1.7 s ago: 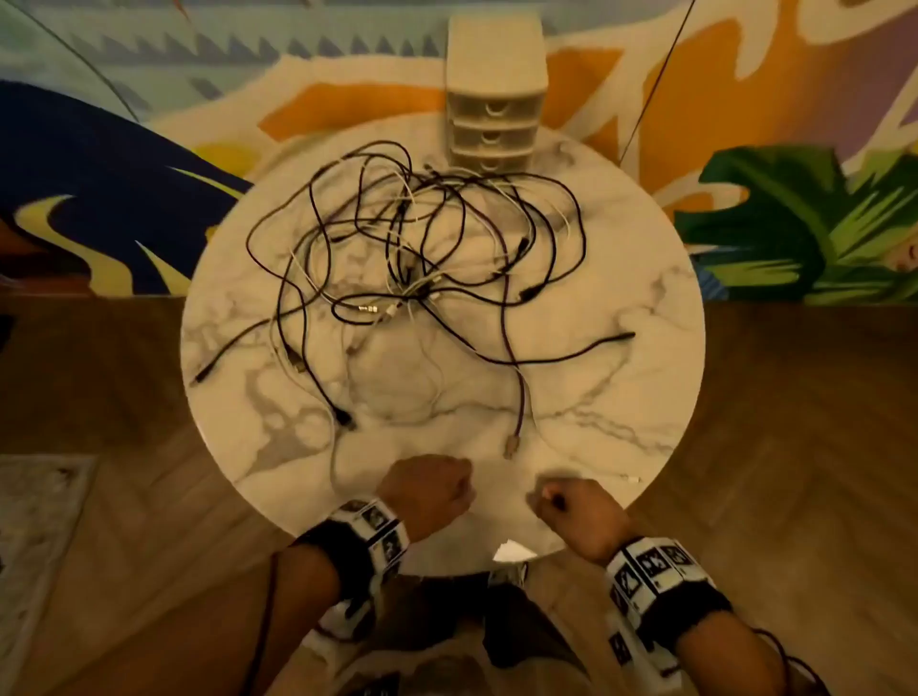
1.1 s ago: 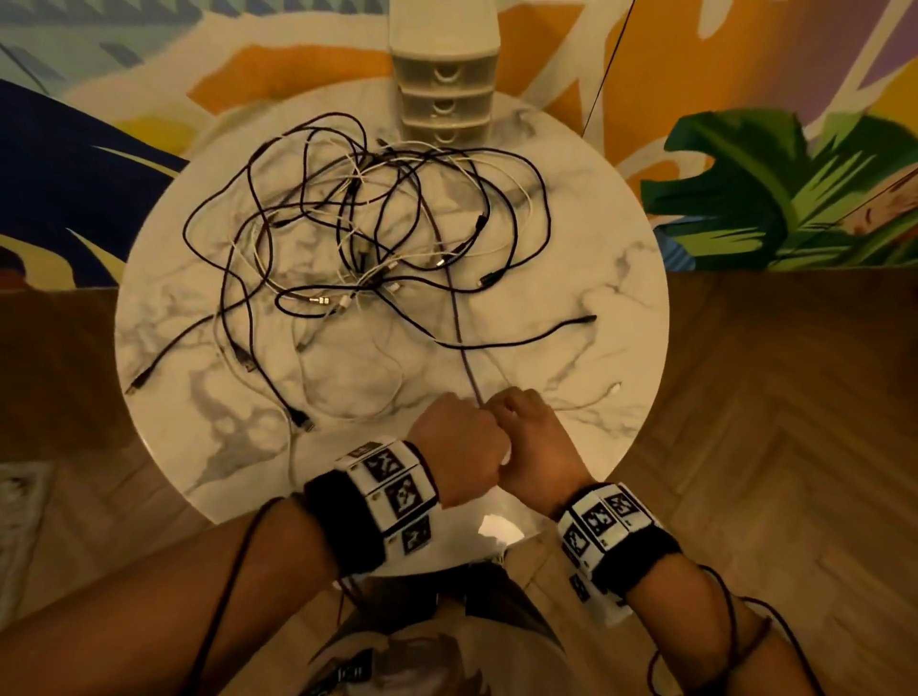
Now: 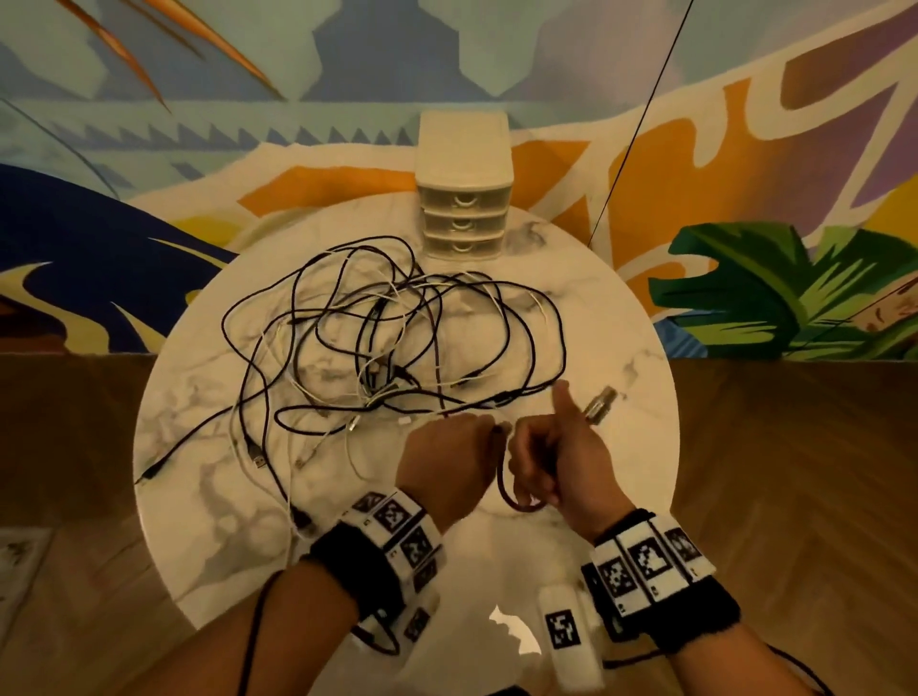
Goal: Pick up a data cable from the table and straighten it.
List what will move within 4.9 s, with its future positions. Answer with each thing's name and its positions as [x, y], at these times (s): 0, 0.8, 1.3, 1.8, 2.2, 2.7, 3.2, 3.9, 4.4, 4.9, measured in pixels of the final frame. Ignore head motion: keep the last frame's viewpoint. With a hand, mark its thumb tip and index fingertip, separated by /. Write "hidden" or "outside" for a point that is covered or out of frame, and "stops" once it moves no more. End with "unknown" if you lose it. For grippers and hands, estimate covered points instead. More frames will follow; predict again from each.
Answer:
reddish-brown data cable: [511, 499] [516, 445] [502, 372] [476, 408] [523, 382] [524, 380] [509, 452] [620, 429] [742, 607] [795, 625]
tangle of black and white cables: [384, 342] [397, 372] [375, 366] [372, 381] [372, 376] [374, 382] [383, 383] stops
left hand: [501, 425]/[486, 443] [506, 458]/[508, 468] [457, 402]/[455, 402] [438, 407]/[443, 408] [447, 390]/[449, 390] [455, 397]/[459, 395] [484, 470]/[480, 473] [616, 481]/[613, 493] outside/[639, 686] outside
right hand: [558, 380]/[529, 469] [534, 402]/[497, 420] [558, 402]/[500, 442] [527, 387]/[491, 405] [582, 397]/[538, 398] [613, 357]/[561, 379] [544, 420]/[507, 442] [652, 429]/[606, 443] outside/[841, 542] [862, 566]/[851, 594]

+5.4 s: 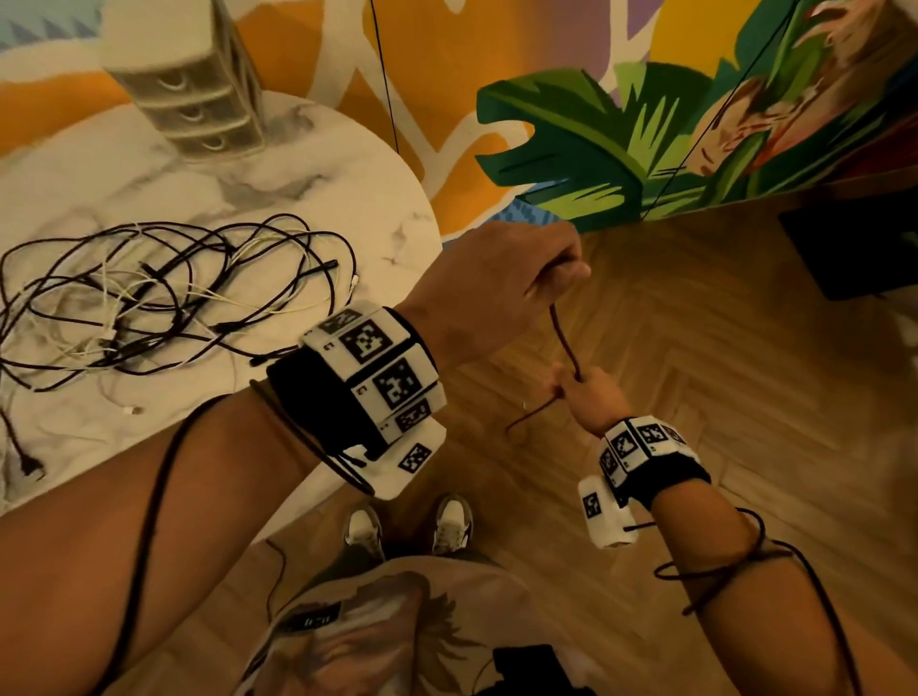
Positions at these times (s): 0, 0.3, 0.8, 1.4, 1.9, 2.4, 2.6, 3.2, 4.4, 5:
reddish-brown data cable: [565, 344] [534, 391] [489, 408] [403, 407] [295, 348] [311, 376] [325, 381] [334, 354] [279, 344] [383, 370]
white data cable: hidden hidden [285, 307] [285, 307] [295, 342] [284, 322] [303, 312] [329, 325] [287, 357] [310, 334]
tangle of black and white cables: [151, 301] [151, 301] [151, 301] [151, 301] [151, 301] [163, 316] [145, 310] [170, 307] [182, 326] [150, 299]
left hand: [586, 260]/[563, 271] [606, 322]/[601, 327] [497, 344]/[491, 331] [277, 420]/[263, 409] [228, 357]/[235, 333] [176, 344]/[189, 352] [215, 331]/[225, 341] [173, 359]/[180, 359] [198, 382]/[211, 373] [143, 332]/[149, 336]
right hand: [554, 362]/[544, 394] [543, 337]/[534, 327] [447, 335]/[450, 353] [374, 352]/[360, 364] [245, 342]/[237, 369] [303, 268]/[270, 302] [315, 274]/[280, 295] [344, 248]/[306, 304] [250, 345]/[263, 377] [345, 282]/[340, 312]

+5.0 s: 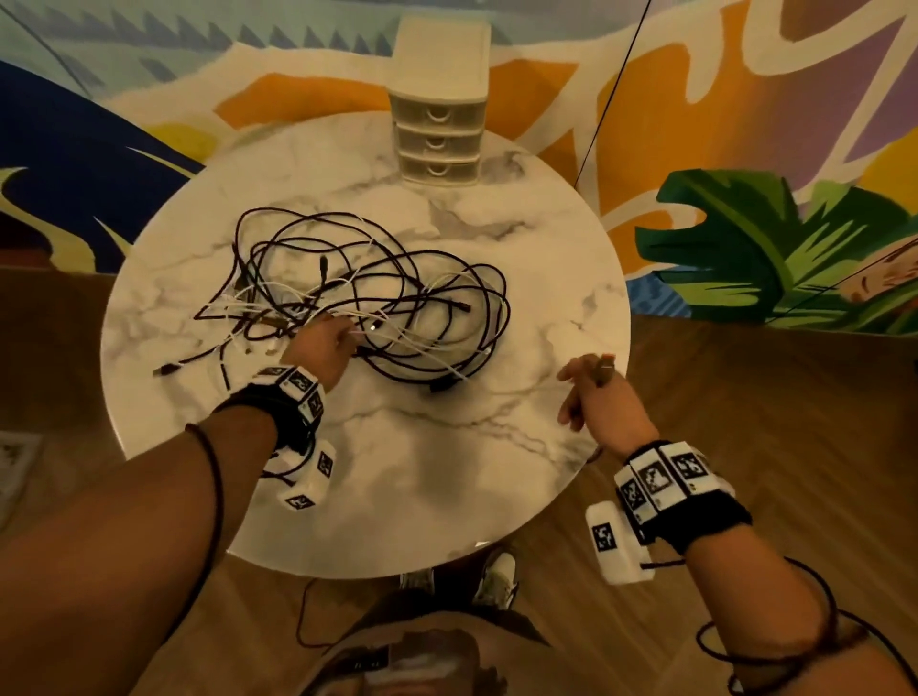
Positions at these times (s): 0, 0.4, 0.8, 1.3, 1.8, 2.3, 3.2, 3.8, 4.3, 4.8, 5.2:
reddish-brown data cable: [595, 453] [466, 384] [506, 358] [557, 375] [448, 387] [573, 419] [601, 468] [648, 462] [696, 494] [735, 474] [758, 487]
white data cable: [488, 376] [427, 361] [431, 331] [507, 354] [406, 370] [473, 298] [549, 351] [626, 419] [679, 474] [695, 492] [722, 490]
tangle of black and white cables: [351, 299] [363, 299] [360, 301] [367, 306] [369, 312] [358, 322] [349, 316] stops
left hand: [354, 335]/[353, 338] [388, 358]/[388, 361] [357, 324]/[355, 328] [359, 330]/[360, 331] [362, 358]/[366, 354] [349, 375]/[341, 343] [479, 299]/[478, 302] [666, 385]/[653, 383] [749, 408]/[764, 399] [814, 430]/[812, 412] [839, 417]/[809, 409]
right hand: [578, 354]/[561, 380] [443, 378]/[434, 370] [483, 331]/[489, 354] [540, 344]/[539, 326] [418, 371]/[441, 409] [519, 279]/[538, 328] [583, 363]/[573, 363] [655, 390]/[630, 387] [676, 400]/[681, 421] [690, 409]/[688, 435] [715, 394]/[711, 411]

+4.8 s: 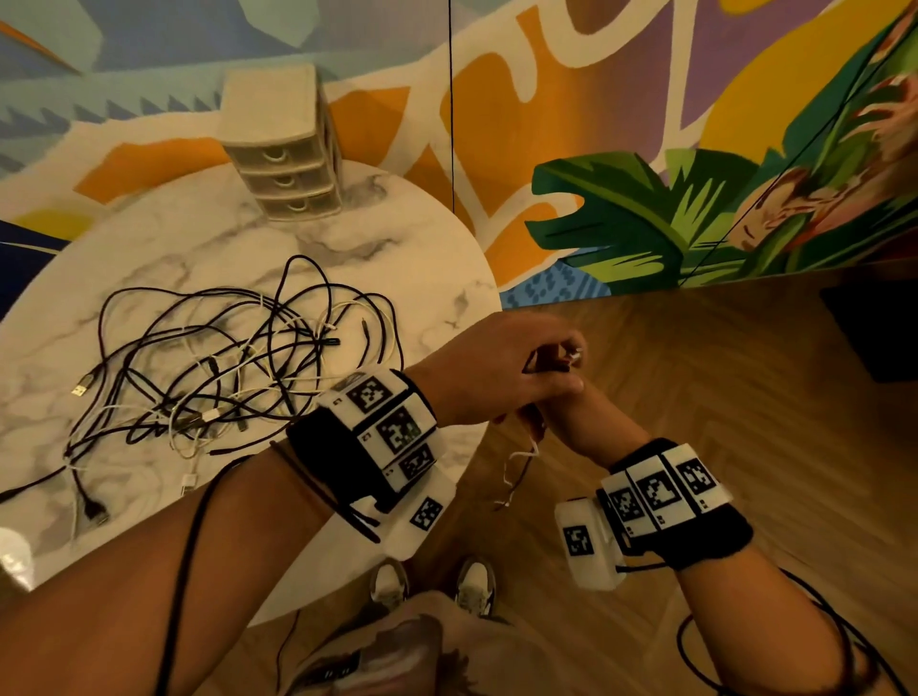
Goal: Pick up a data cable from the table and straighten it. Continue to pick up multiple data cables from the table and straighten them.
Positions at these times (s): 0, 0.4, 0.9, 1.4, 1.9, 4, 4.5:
reddish-brown data cable: [536, 431] [556, 438] [583, 374] [559, 445] [525, 465] [432, 461] [435, 423]
white data cable: [522, 456] [546, 448] [574, 367] [548, 453] [536, 462] [446, 358] [486, 335]
black USB cable: [390, 309] [390, 309] [390, 309] [390, 309] [390, 309] [428, 376] [410, 400]
left hand: [578, 375]/[579, 359] [597, 358]/[580, 356] [641, 242]/[612, 251] [624, 388]/[610, 374] [544, 377]/[534, 374] [381, 324]/[403, 305] [395, 412]/[395, 406]
right hand: [506, 380]/[498, 405] [518, 361]/[510, 378] [549, 402]/[548, 436] [552, 396]/[541, 377] [515, 377]/[500, 412] [394, 327]/[365, 329] [432, 308]/[367, 332]

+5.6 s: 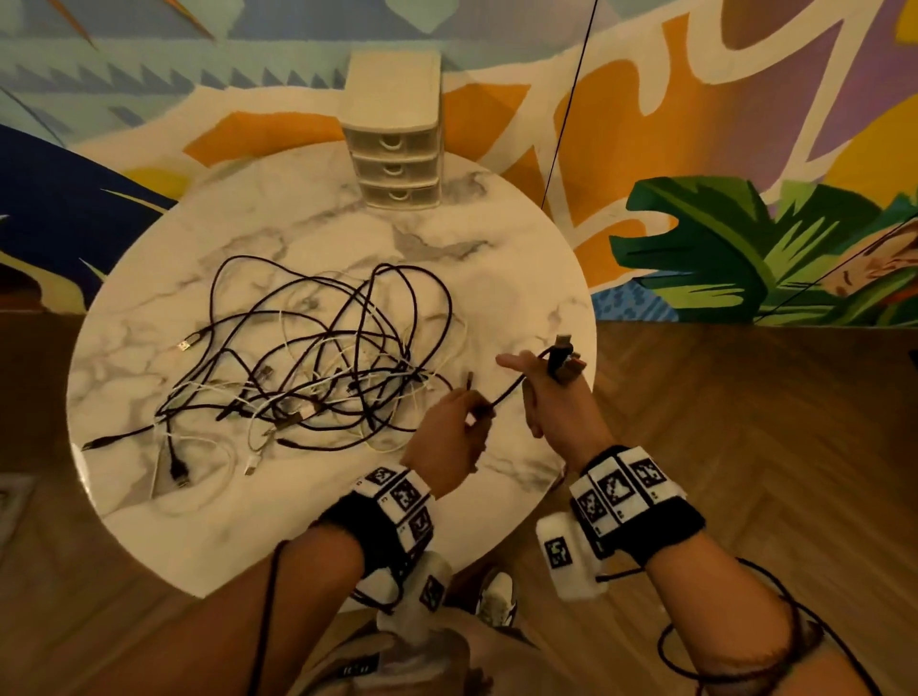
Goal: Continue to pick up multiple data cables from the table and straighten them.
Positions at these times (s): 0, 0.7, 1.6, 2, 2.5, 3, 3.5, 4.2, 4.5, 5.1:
reddish-brown data cable: [571, 370] [560, 405] [577, 441] [545, 379] [564, 454] [551, 467] [592, 456] [688, 522] [764, 589] [771, 562]
white data cable: hidden hidden [583, 441] hidden hidden hidden [602, 452] [710, 509] [808, 572] [771, 513]
black USB cable: [502, 396] [495, 406] [516, 378] [600, 366] [487, 399] [499, 420] [508, 374] [666, 437] [706, 450] [807, 528]
left hand: [487, 416]/[493, 416] [478, 417]/[494, 398] [459, 394]/[457, 391] [472, 438]/[471, 436] [397, 454]/[406, 405] [493, 438]/[490, 411] [413, 370]/[412, 363] [672, 453]/[661, 415] [630, 473]/[622, 461] [901, 430]/outside
right hand: [523, 358]/[498, 364] [509, 378]/[478, 387] [606, 328]/[555, 353] [492, 376]/[474, 386] [526, 361]/[518, 395] [514, 360]/[512, 408] [632, 339]/[608, 384] [758, 369]/[729, 422] [890, 422]/[809, 417] outside/[815, 399]

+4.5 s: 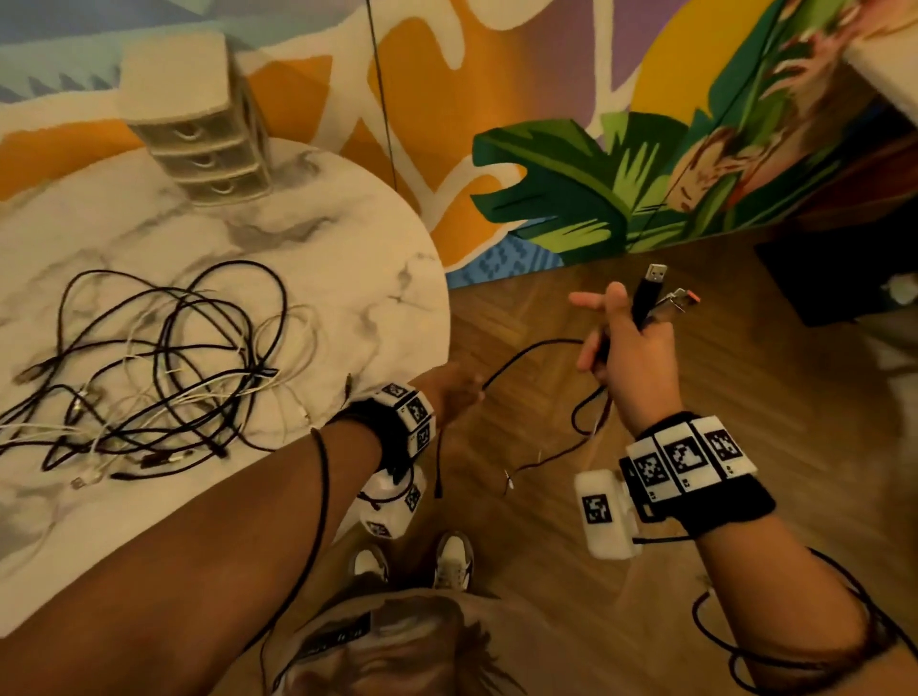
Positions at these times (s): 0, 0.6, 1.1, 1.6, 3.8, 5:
reddish-brown data cable: [567, 449] [547, 420] [540, 354] [550, 363] [438, 461] [376, 437]
white data cable: [595, 423] [568, 386] [549, 359] [557, 361] hidden [383, 470]
black USB cable: [524, 352] [578, 385] [519, 338] [538, 360] [424, 455] [371, 425]
left hand: [479, 394]/[477, 387] [616, 280]/[625, 299] [618, 191]/[596, 203] [610, 245]/[553, 269] [493, 383]/[479, 358] [353, 435]/[356, 412]
right hand: [621, 279]/[574, 295] [612, 269]/[561, 275] [528, 388]/[544, 418] [552, 409]/[559, 435] [442, 400]/[439, 407] [353, 387]/[352, 425]

